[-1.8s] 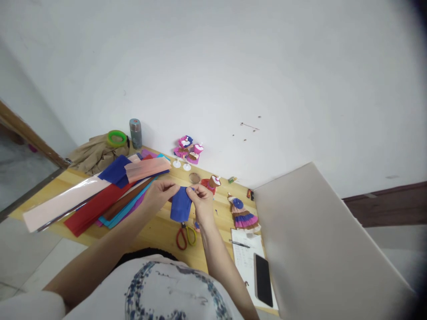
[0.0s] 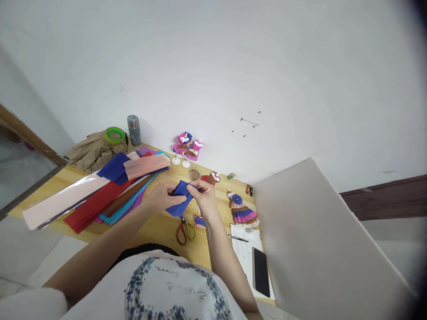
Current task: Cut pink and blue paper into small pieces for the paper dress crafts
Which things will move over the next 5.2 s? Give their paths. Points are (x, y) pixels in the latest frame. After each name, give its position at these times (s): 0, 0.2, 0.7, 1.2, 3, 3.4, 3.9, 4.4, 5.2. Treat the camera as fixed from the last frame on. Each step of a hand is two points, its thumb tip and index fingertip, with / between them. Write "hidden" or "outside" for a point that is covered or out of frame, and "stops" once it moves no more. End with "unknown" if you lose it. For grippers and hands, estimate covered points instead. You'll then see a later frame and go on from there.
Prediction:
small blue crepe paper piece: (179, 199) (178, 202) (178, 201) (179, 200) (185, 193) (184, 196) stops

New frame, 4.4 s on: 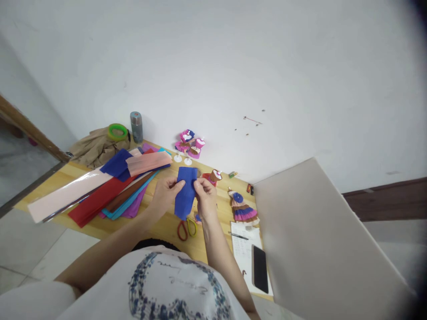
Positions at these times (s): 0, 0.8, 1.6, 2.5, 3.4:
small blue crepe paper piece: (185, 192) (185, 194) (183, 205) (185, 196) (186, 182)
left hand: (186, 183)/(183, 190) (187, 185)/(188, 184) (183, 182)/(184, 188) (185, 187)/(185, 187) (180, 192)/(186, 182)
right hand: (193, 182)/(194, 186) (191, 186)/(194, 185) (192, 192)/(192, 191) (188, 183)/(193, 190) (184, 192)/(192, 171)

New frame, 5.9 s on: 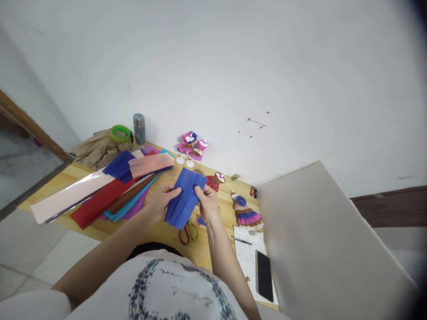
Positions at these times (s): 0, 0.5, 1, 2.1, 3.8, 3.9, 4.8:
small blue crepe paper piece: (185, 197) (186, 194) hidden (188, 194) (180, 190) (180, 190) (181, 196)
left hand: (186, 189)/(187, 191) (181, 186)/(183, 188) (179, 183)/(180, 182) (187, 189)/(190, 186) unknown

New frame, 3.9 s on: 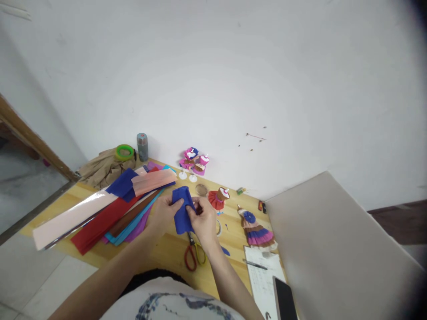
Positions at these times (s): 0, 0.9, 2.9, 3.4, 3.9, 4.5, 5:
small blue crepe paper piece: (183, 210) (184, 216) (188, 221) (189, 235) (182, 226) (187, 223) (183, 227)
left hand: (187, 201)/(185, 205) (190, 207)/(191, 209) (188, 212)/(190, 208) (179, 207)/(186, 212) (181, 208)/(180, 212) (187, 214)/(188, 212) unknown
right hand: (190, 207)/(189, 204) (193, 207)/(191, 208) (194, 213)/(194, 212) (201, 210)/(196, 215) (189, 213)/(190, 208) (189, 210)/(195, 218) (187, 216)/(188, 210)

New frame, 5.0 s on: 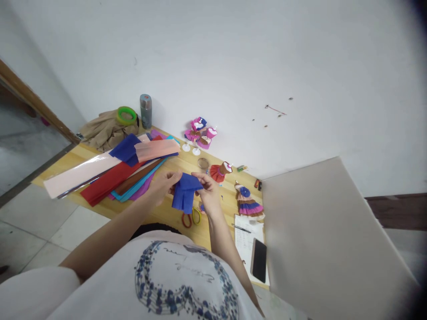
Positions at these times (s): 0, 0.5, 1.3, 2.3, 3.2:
small blue crepe paper piece: (186, 191) (185, 184) (194, 193) (192, 200) (199, 183)
right hand: (191, 182)/(192, 177) (182, 186)/(184, 175) (193, 189)/(195, 188) (191, 196)/(193, 195) (201, 179)/(200, 179)

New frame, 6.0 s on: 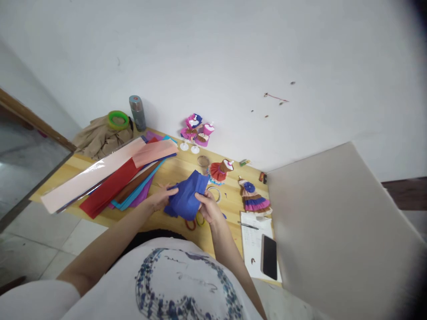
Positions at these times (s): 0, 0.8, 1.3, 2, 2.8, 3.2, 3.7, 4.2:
small blue crepe paper piece: (191, 191) (179, 181) (166, 137) hidden hidden hidden (172, 160) hidden
large blue crepe paper sheet: (181, 203) (123, 169) (120, 169) (184, 176) (175, 178) (185, 175) (188, 187) (192, 168)
left hand: (178, 190)/(180, 185) (115, 179)/(115, 170) (116, 181)/(119, 172) (157, 182)/(159, 176) unknown
right hand: (195, 193)/(193, 191) (179, 191)/(176, 186) (157, 157)/(158, 155) unknown

